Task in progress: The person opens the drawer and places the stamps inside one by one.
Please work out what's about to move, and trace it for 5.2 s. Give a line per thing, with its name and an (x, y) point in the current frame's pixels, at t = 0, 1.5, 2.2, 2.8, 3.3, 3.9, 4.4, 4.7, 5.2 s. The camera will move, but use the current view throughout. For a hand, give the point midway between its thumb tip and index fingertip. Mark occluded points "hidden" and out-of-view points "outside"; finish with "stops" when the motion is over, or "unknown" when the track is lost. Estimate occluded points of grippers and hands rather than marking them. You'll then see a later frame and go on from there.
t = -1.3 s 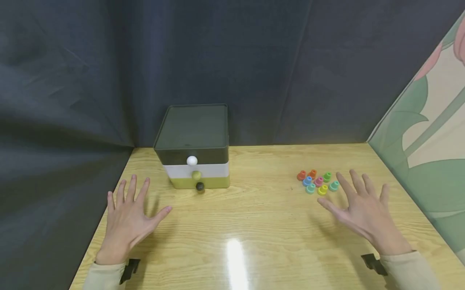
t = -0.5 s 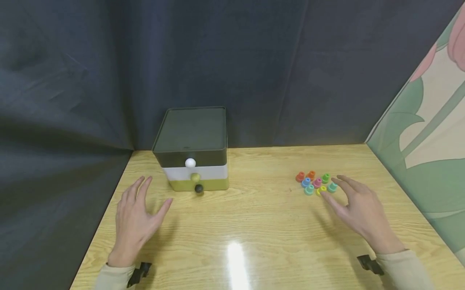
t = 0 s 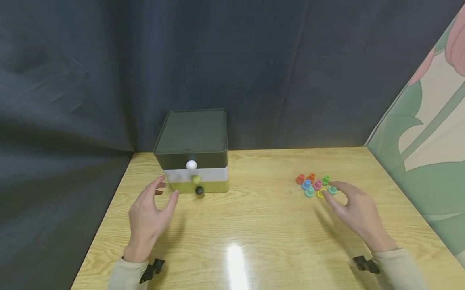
dark green drawer with white knob: (191, 161) (192, 161) (192, 164) (191, 170) (191, 177) (189, 185) stops
left hand: (176, 185) (198, 168) (197, 171) (197, 179) (195, 187) (193, 196) (188, 193) (161, 182) (159, 167)
right hand: (332, 189) (319, 192) (319, 194) (319, 195) (319, 195) (319, 196) (320, 195) (321, 194) (320, 189)

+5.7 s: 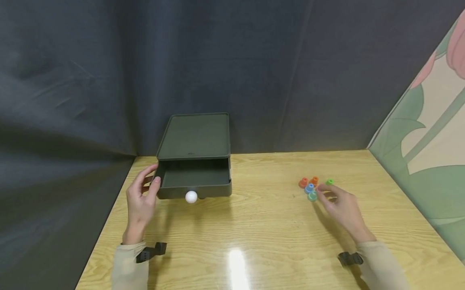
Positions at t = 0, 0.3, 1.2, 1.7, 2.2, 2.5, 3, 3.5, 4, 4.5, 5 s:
teal stamp: (312, 196) (312, 196) (312, 196) (312, 196) (311, 195) (309, 192) (306, 190) (305, 187) (296, 181) (286, 176) (265, 171)
right hand: (323, 191) (321, 192) (318, 194) (318, 193) (318, 192) (316, 190) (314, 188) (312, 184) (303, 178) (292, 173) (274, 168)

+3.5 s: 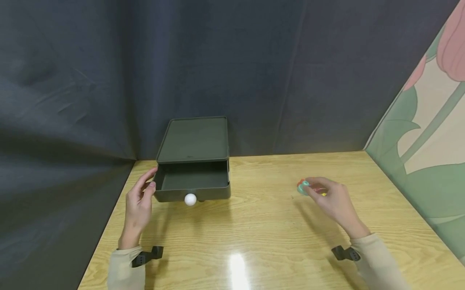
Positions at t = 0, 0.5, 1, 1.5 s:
teal stamp: (303, 188) (294, 182) (284, 177) (264, 171)
right hand: (310, 185) (301, 179) (290, 174) (272, 169)

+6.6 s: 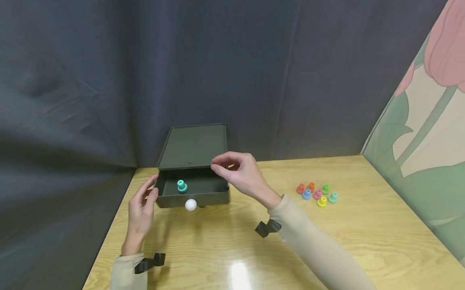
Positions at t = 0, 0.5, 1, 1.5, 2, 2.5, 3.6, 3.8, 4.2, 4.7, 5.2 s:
right hand: (217, 166) (241, 167) (268, 174) (281, 182) (293, 184) (310, 184) (312, 193) (312, 193) (311, 193) (313, 190) (310, 185)

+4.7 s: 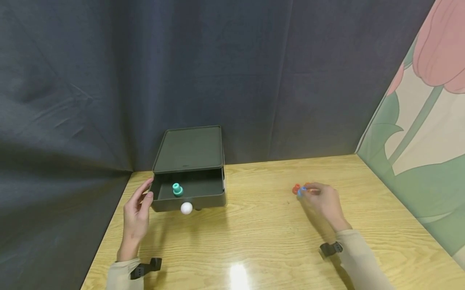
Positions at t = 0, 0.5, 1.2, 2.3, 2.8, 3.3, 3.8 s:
blue stamp: (301, 192) (298, 188) (291, 183) (280, 178) (271, 176) (258, 174) (245, 172)
right hand: (308, 190) (305, 185) (298, 179) (287, 176) (277, 175) (265, 173) (252, 171)

